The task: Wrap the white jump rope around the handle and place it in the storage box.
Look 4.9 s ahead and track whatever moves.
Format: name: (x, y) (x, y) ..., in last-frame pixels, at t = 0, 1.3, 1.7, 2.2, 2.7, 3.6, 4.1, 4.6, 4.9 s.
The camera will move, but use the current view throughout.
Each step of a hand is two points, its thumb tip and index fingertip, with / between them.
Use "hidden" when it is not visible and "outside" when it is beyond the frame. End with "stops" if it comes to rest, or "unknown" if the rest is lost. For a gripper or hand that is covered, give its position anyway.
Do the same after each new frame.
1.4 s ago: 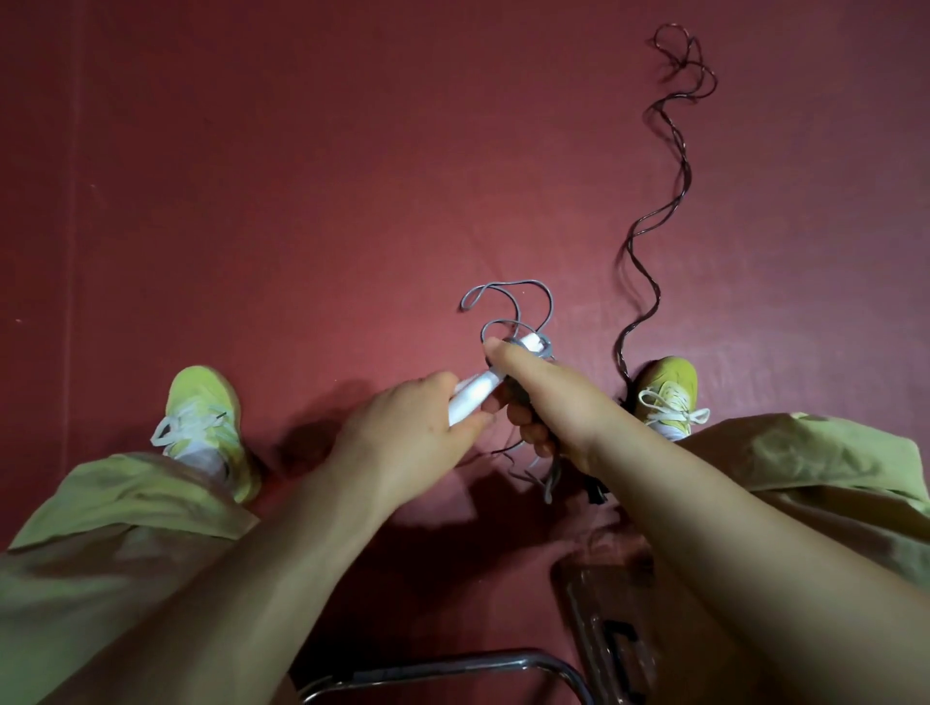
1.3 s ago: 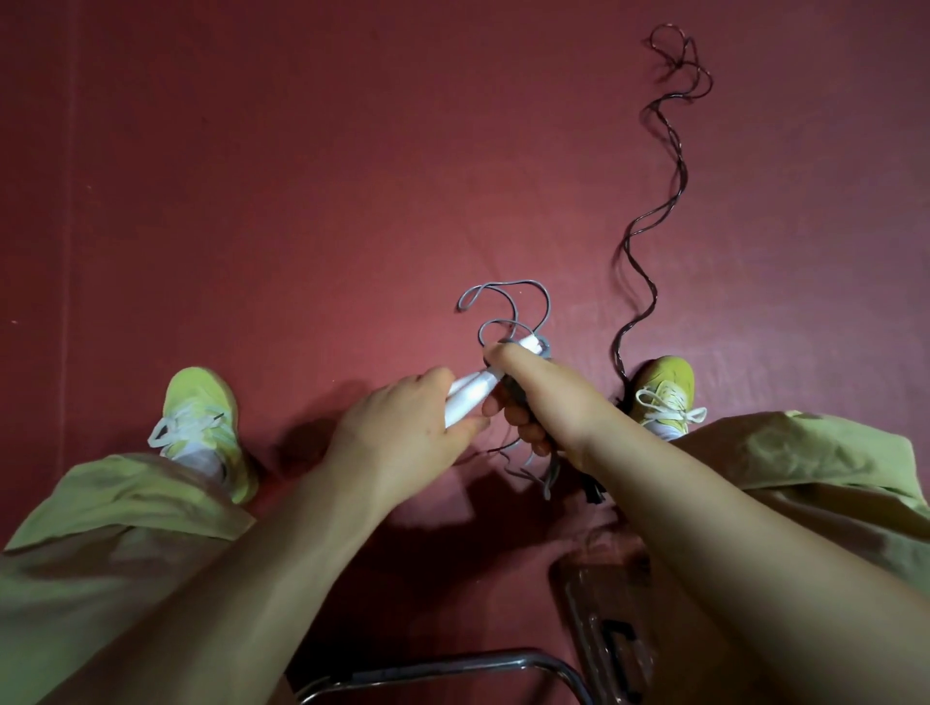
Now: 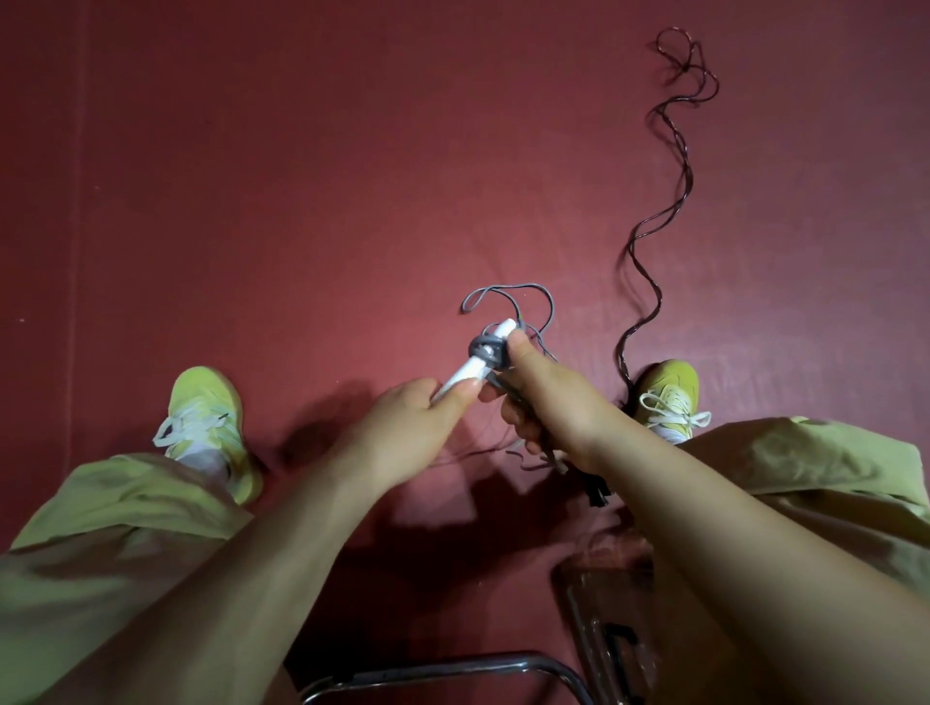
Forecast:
white-handled jump rope with gray cord: (477, 366) (473, 383) (472, 362) (491, 383) (501, 385) (483, 372) (483, 381) (503, 391) (491, 380)
left hand: (478, 371)/(442, 420) (462, 353)/(481, 437) (466, 354)/(442, 412) (496, 396)/(457, 401) (480, 351)/(510, 448) (475, 369)/(439, 409) (487, 397)/(442, 396) (467, 339)/(521, 447) (477, 347)/(505, 439)
right hand: (504, 326)/(480, 399) (494, 344)/(504, 408) (491, 344)/(494, 412) (496, 349)/(509, 387) (509, 357)/(494, 370) (503, 321)/(488, 400) (495, 342)/(507, 393) (520, 349)/(522, 373) (509, 327)/(528, 390)

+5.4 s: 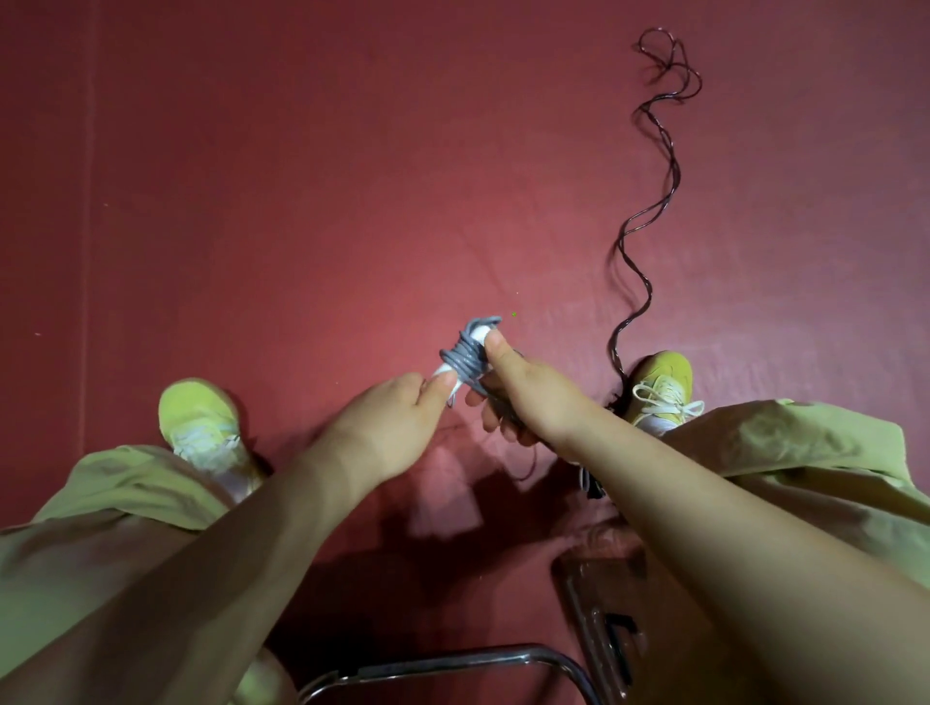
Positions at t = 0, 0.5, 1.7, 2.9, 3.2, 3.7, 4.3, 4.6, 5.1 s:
white-handled jump rope with gray cord: (458, 368) (490, 370) (471, 389) (498, 340) (484, 356) (469, 355) (493, 278) (477, 271) (459, 278)
left hand: (448, 365)/(423, 412) (488, 372)/(495, 418) (447, 364)/(448, 408) (454, 325)/(530, 431) (455, 343)/(486, 420) (444, 341)/(446, 423) (484, 303)/(449, 318) (496, 327)/(479, 348) (443, 255)/(475, 344)
right hand: (479, 328)/(472, 406) (491, 331)/(500, 362) (456, 356)/(470, 403) (494, 314)/(488, 351) (492, 323)/(519, 380) (479, 334)/(478, 390) (494, 253)/(506, 312) (491, 268)/(489, 295) (467, 261)/(490, 307)

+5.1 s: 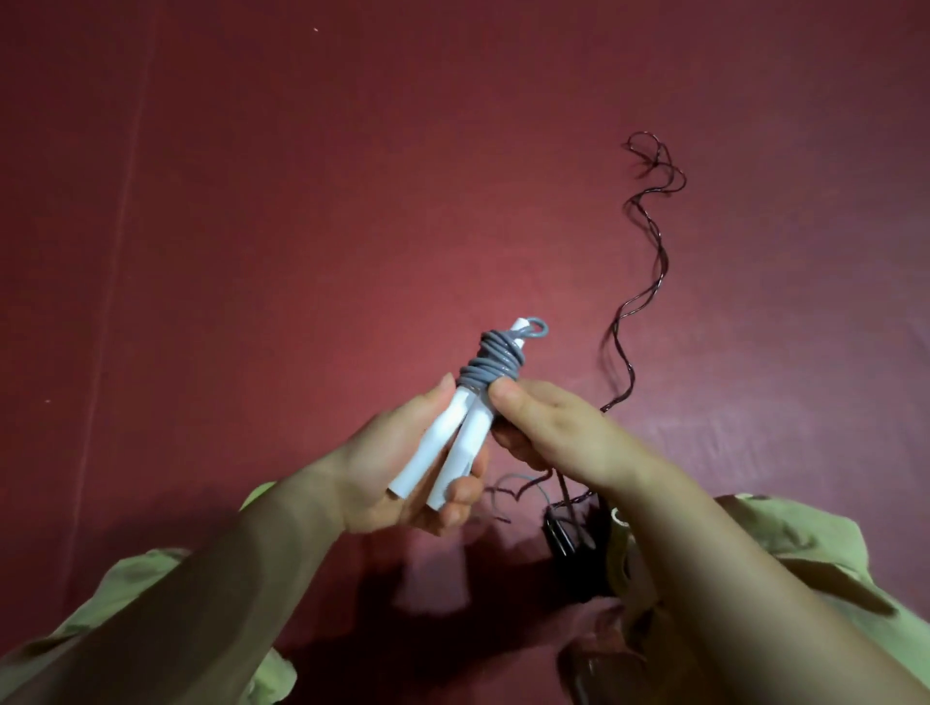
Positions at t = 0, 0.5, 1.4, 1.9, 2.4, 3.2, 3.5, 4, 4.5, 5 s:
white-handled jump rope with gray cord: (475, 394) (461, 404) (520, 405) (519, 406) (512, 421) (514, 408) (504, 401) (504, 424) (517, 434) (504, 406)
left hand: (460, 373)/(489, 457) (446, 381)/(449, 455) (468, 399)/(515, 497) (487, 396)/(515, 482) (498, 423)/(470, 479) (483, 394)/(530, 484) (483, 388)/(517, 468) (495, 417)/(476, 464) (515, 442)/(544, 499) (507, 403)/(510, 451)
right hand: (483, 379)/(504, 421) (465, 377)/(475, 443) (526, 377)/(522, 412) (533, 368)/(552, 434) (516, 379)/(510, 447) (516, 373)/(495, 432) (518, 369)/(535, 441) (511, 384)/(515, 459) (520, 417)/(515, 451) (517, 362)/(530, 436)

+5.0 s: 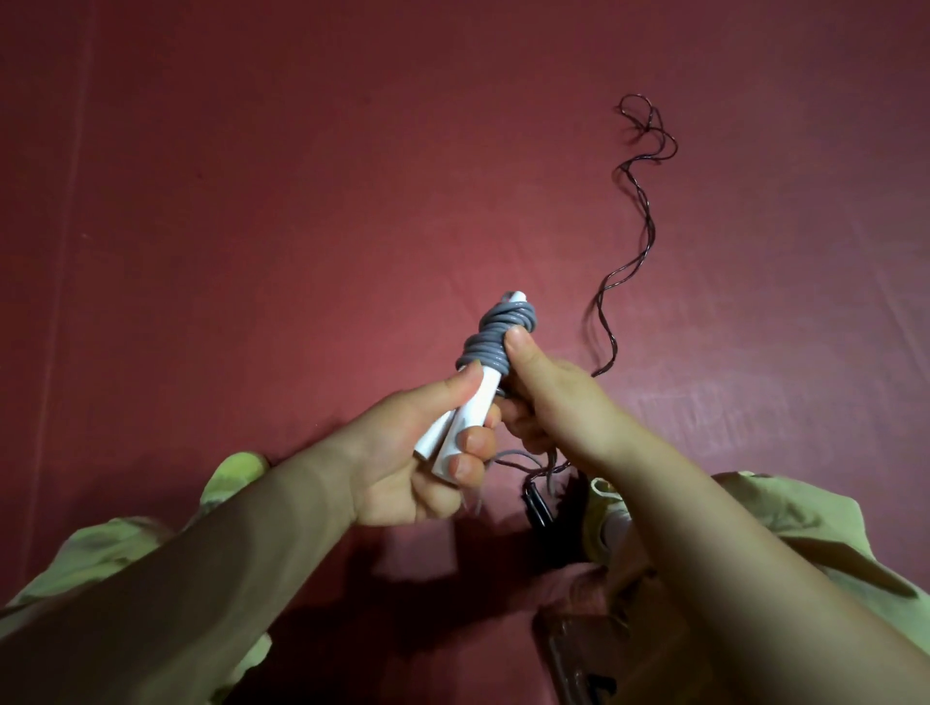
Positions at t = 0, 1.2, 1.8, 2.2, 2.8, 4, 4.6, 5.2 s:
white-handled jump rope with gray cord: (481, 369) (514, 376) (494, 389) (495, 399) (486, 390) (478, 385) (480, 387) (478, 398)
left hand: (483, 364)/(487, 416) (478, 399)/(519, 452) (504, 431)/(492, 426) (498, 457)/(489, 451) (506, 412)/(466, 439) (476, 376)/(467, 444) (478, 422)/(434, 412) (458, 357)/(484, 458)
right hand: (496, 322)/(508, 400) (511, 334)/(510, 382) (508, 330)/(513, 411) (487, 346)/(524, 406) (496, 344)/(514, 400) (498, 353)/(525, 422) (492, 345)/(514, 393) (489, 359)/(507, 406)

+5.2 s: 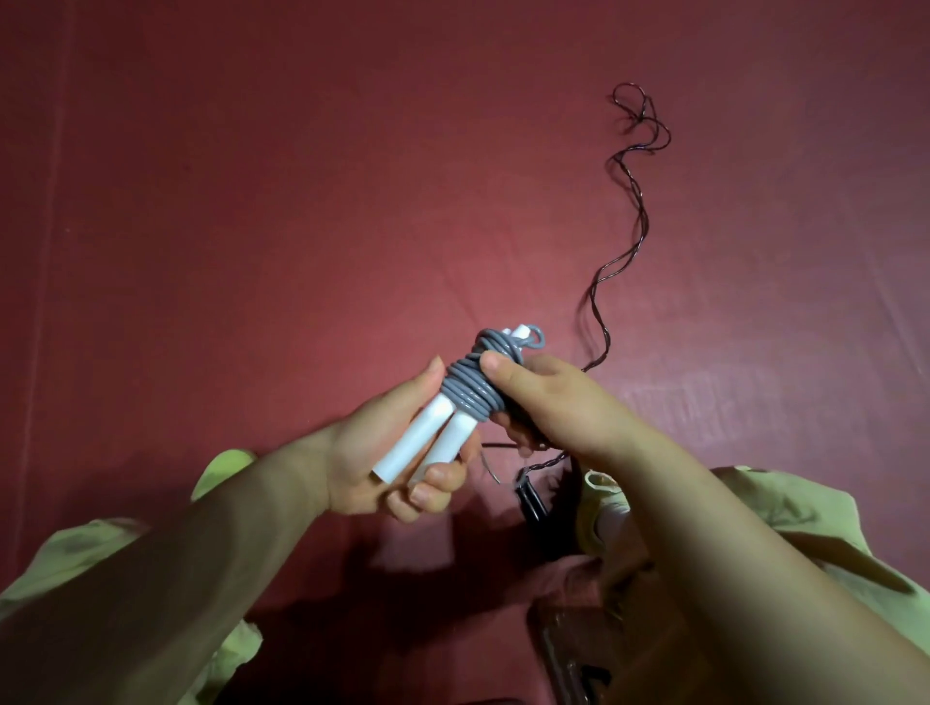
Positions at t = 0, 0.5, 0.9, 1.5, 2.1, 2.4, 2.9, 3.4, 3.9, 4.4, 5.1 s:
white-handled jump rope with gray cord: (465, 394) (462, 390) (458, 379) (467, 410) (466, 411) (468, 408) (455, 389) (441, 391) (448, 415) (454, 433) (466, 570)
left hand: (444, 352)/(472, 455) (447, 357)/(453, 438) (459, 383)/(423, 413) (490, 448)/(477, 452) (457, 352)/(476, 453) (453, 356)/(467, 446) (442, 350)/(447, 418) (470, 394)/(430, 408) (422, 345)/(484, 466) (445, 375)/(474, 475) (503, 637)/(478, 528)
right hand: (476, 354)/(495, 402) (479, 360)/(512, 420) (492, 329)/(474, 402) (465, 368)/(509, 399) (472, 344)/(507, 394) (474, 337)/(493, 402) (475, 350)/(481, 413) (467, 347)/(456, 407) (478, 363)/(481, 403) (492, 363)/(512, 451) (491, 493)/(517, 582)

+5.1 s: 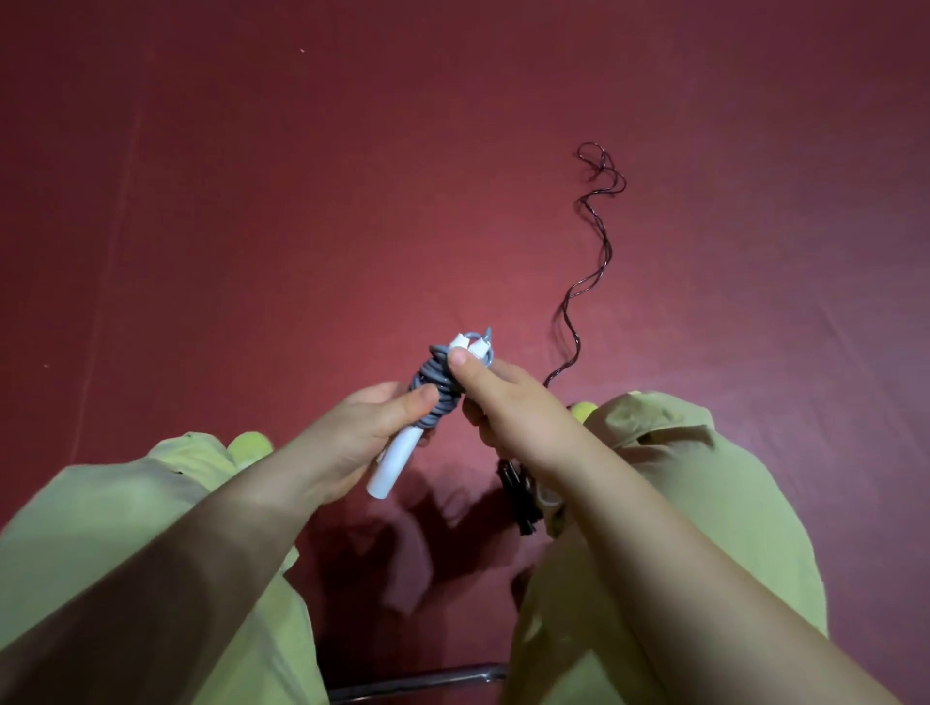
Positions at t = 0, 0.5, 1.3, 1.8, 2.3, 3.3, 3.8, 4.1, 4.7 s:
white-handled jump rope with gray cord: (432, 398) (417, 391) (405, 389) (413, 395) (412, 406) (408, 402) (409, 416) (409, 407) (382, 388)
left hand: (446, 396)/(446, 405) (410, 353)/(439, 431) (376, 361)/(427, 424) (394, 383)/(410, 412) (409, 408)/(385, 429) (402, 365)/(420, 436) (397, 373)/(439, 441) (401, 369)/(434, 423) (382, 369)/(397, 373)
right hand: (446, 348)/(462, 401) (428, 340)/(441, 373) (437, 348)/(447, 408) (425, 366)/(430, 414) (424, 370)/(433, 424) (423, 357)/(450, 401) (424, 374)/(440, 425) (425, 369)/(433, 409) (440, 373)/(444, 404)

